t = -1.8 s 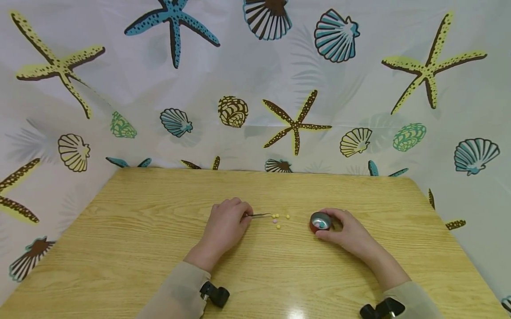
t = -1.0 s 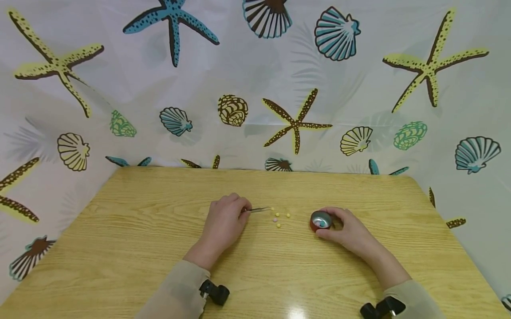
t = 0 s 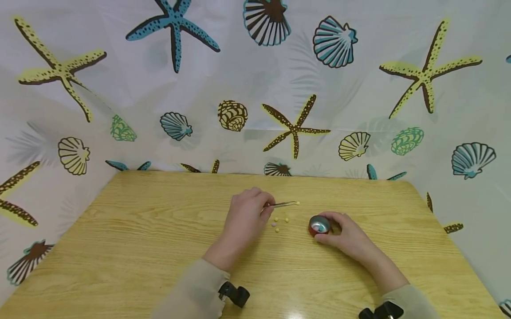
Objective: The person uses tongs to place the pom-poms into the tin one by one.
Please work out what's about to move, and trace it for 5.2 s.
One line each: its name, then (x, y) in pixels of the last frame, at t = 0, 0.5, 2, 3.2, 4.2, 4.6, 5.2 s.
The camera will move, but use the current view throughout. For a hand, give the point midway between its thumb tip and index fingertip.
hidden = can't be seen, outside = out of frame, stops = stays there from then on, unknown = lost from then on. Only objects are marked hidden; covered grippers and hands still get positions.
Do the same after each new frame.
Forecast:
metal tweezers: (282, 205) (300, 212) (295, 214) (265, 211) (262, 218) stops
yellow pom-pom: (298, 203) (316, 212) hidden hidden hidden hidden hidden
left hand: (259, 202) (274, 208) (271, 210) (245, 209) (242, 214) stops

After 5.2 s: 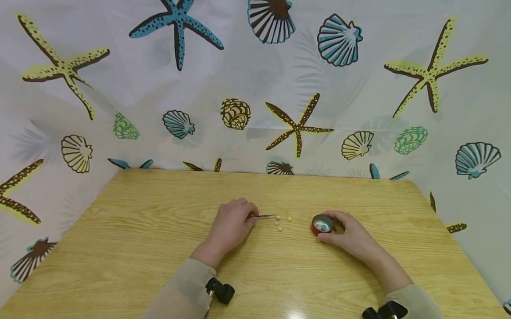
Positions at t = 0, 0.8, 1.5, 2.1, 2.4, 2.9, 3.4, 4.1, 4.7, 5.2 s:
metal tweezers: (264, 216) (272, 206) (293, 208) (306, 215) (307, 218) (305, 217) (287, 212) (277, 215) stops
yellow pom-pom: (278, 218) (288, 205) (310, 207) (320, 216) (321, 220) hidden hidden hidden hidden hidden
left hand: (244, 212) (251, 204) (270, 204) (281, 210) (283, 212) (282, 212) (265, 208) (256, 211) stops

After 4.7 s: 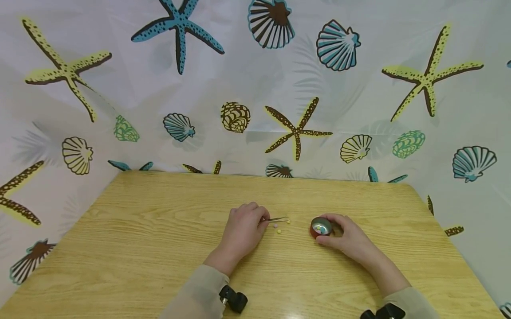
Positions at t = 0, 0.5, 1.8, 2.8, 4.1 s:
metal tweezers: (275, 220) (275, 220) (274, 216) (297, 214) (304, 221)
yellow pom-pom: (288, 222) (288, 222) (288, 215) (313, 214) (319, 227)
left hand: (254, 215) (254, 216) (253, 212) (274, 210) (279, 215)

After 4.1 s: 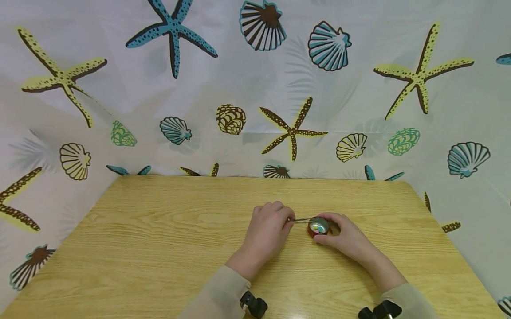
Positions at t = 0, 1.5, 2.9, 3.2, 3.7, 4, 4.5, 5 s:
metal tweezers: (301, 221) (258, 222) (259, 225) (260, 221) (272, 217) (279, 214) (291, 215) (299, 219)
pink pom-pom: (273, 226) (273, 226) (273, 225) (275, 220) (287, 215) (295, 213) (307, 214) (315, 219)
left hand: (276, 216) (238, 219) (238, 222) (241, 218) (250, 213) (257, 211) (268, 212) (275, 216)

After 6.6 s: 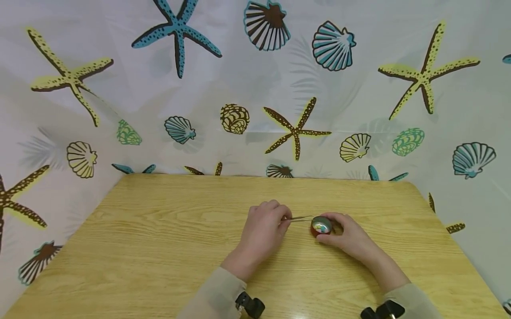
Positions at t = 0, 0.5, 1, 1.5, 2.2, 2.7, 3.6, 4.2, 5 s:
metal tweezers: (298, 218) (279, 222) (270, 225) (265, 228) (265, 230) (267, 226) (298, 220) (307, 222) (301, 218)
yellow pom-pom: (280, 231) (280, 231) (280, 231) (280, 231) (279, 230) (282, 225) (313, 219) (321, 223) hidden
left hand: (274, 215) (257, 218) (249, 221) (246, 224) (244, 225) (248, 222) (274, 216) (282, 217) (277, 215)

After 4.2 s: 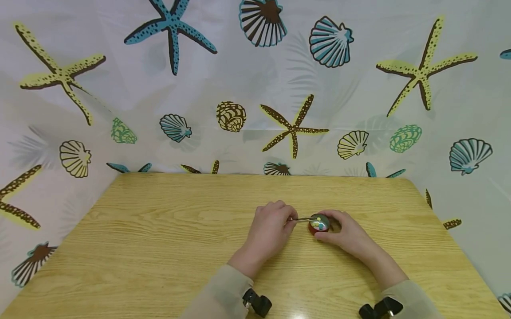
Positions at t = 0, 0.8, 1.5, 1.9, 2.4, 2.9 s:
metal tweezers: (304, 220) (299, 217) (281, 212) (271, 208) stops
left hand: (279, 215) (275, 213) (258, 210) (251, 206) stops

